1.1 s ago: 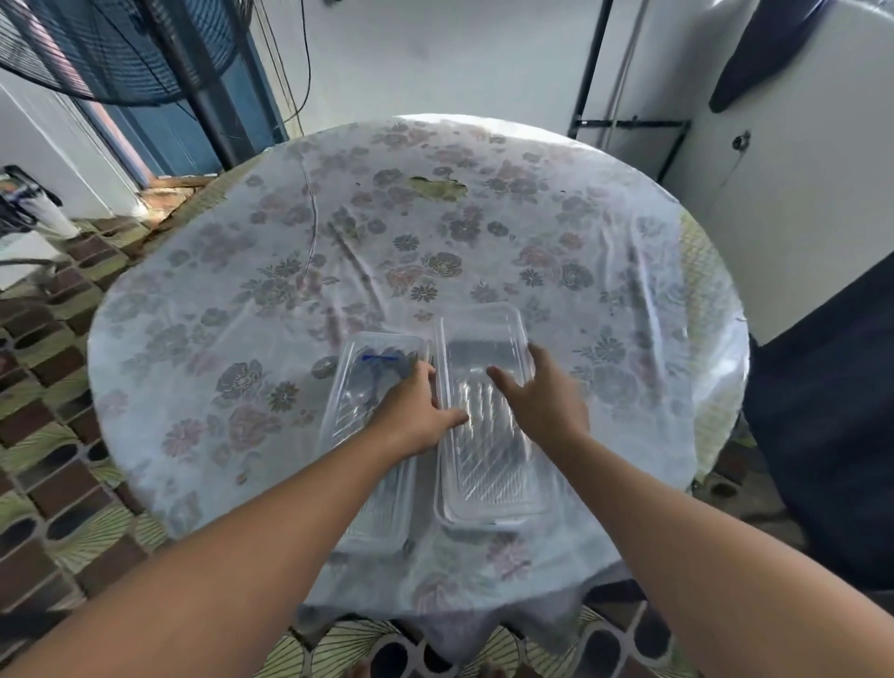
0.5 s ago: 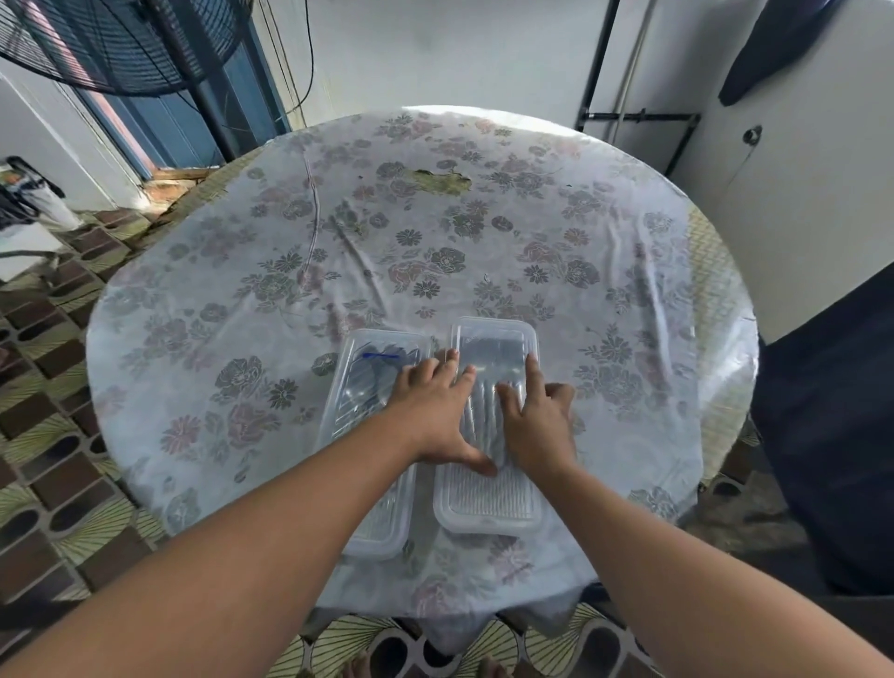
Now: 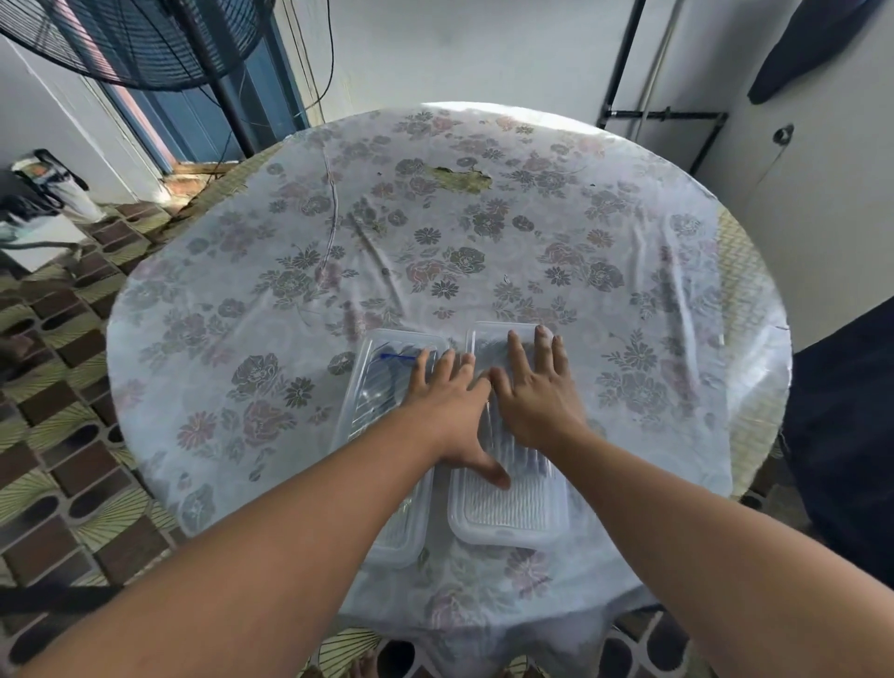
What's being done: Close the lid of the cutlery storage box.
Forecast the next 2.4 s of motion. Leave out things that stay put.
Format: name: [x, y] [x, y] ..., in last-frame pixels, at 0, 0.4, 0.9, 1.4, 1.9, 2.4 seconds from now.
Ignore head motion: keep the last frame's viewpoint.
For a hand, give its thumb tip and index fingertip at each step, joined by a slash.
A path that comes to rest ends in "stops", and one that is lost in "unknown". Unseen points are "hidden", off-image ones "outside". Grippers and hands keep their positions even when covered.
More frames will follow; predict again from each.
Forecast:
clear cutlery box with blue item inside: [391, 439] [391, 439] [391, 439] [391, 439] [391, 438] [385, 414]
left hand: [511, 482]/[488, 365] [512, 492]/[483, 365] [509, 545]/[496, 404] [510, 541]/[494, 407] [456, 429]/[443, 383] [445, 401]/[435, 359]
right hand: [498, 367]/[520, 329] [505, 375]/[538, 341] [513, 449]/[559, 405] [509, 450]/[557, 403] [506, 451]/[528, 397] [511, 452]/[525, 399]

